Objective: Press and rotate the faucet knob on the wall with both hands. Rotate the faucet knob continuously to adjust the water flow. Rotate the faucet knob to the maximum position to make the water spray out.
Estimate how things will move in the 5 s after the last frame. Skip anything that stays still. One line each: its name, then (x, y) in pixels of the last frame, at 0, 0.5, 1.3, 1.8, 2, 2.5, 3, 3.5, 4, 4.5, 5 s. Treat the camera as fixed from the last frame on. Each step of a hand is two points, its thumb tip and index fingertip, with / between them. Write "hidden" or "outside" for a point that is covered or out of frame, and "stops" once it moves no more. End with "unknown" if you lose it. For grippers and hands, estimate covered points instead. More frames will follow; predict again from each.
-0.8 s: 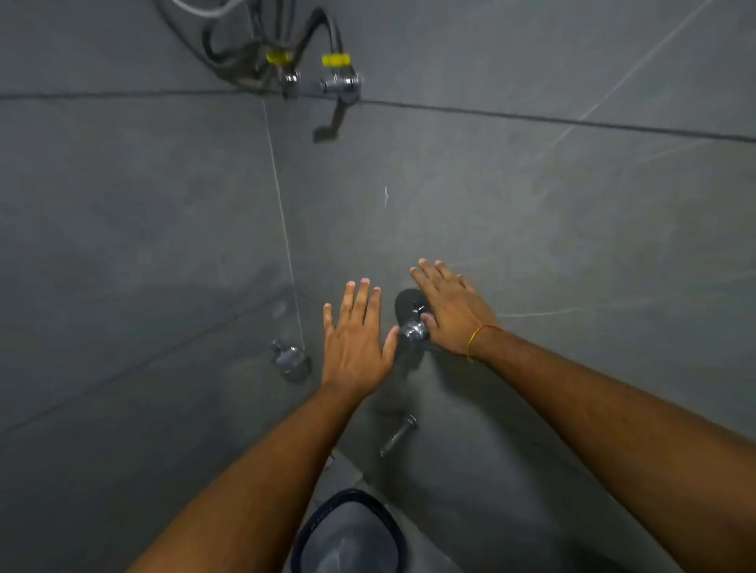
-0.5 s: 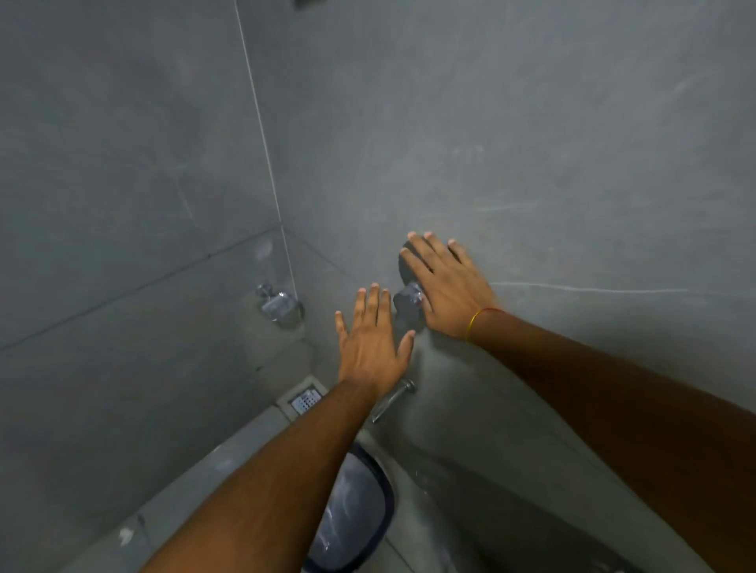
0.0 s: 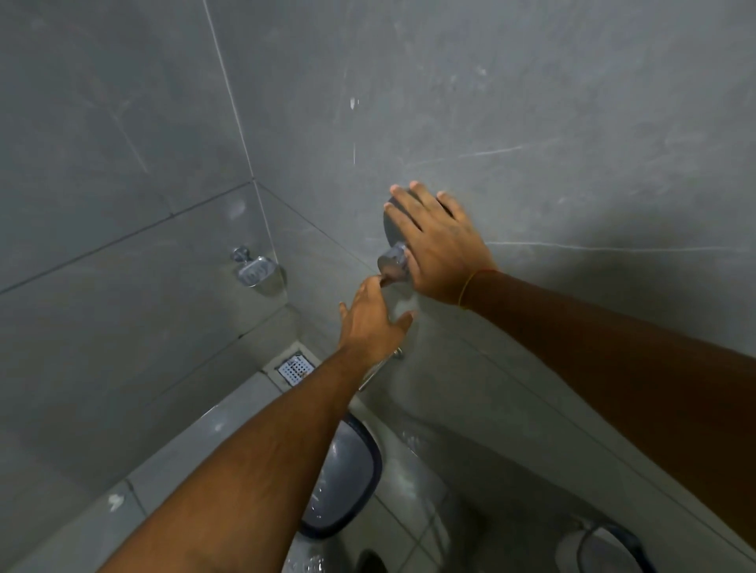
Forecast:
left hand: (414, 310)/(385, 280) (403, 314)/(383, 292) (381, 301)/(345, 248) (367, 292)/(332, 236) (363, 287)/(328, 231) (360, 283)/(325, 228) (358, 290)/(326, 234) (349, 296)/(317, 242) (352, 296)/(322, 243) (357, 303)/(329, 248) (342, 315)/(316, 263)
right hand: (401, 250)/(398, 204) (415, 254)/(400, 207) (414, 254)/(409, 195) (421, 255)/(423, 193) (426, 257)/(428, 191) (423, 257)/(420, 198) (422, 242)/(427, 229) (417, 241)/(424, 240) (419, 249)/(420, 239) (424, 238)/(421, 231) (422, 236)/(434, 233)

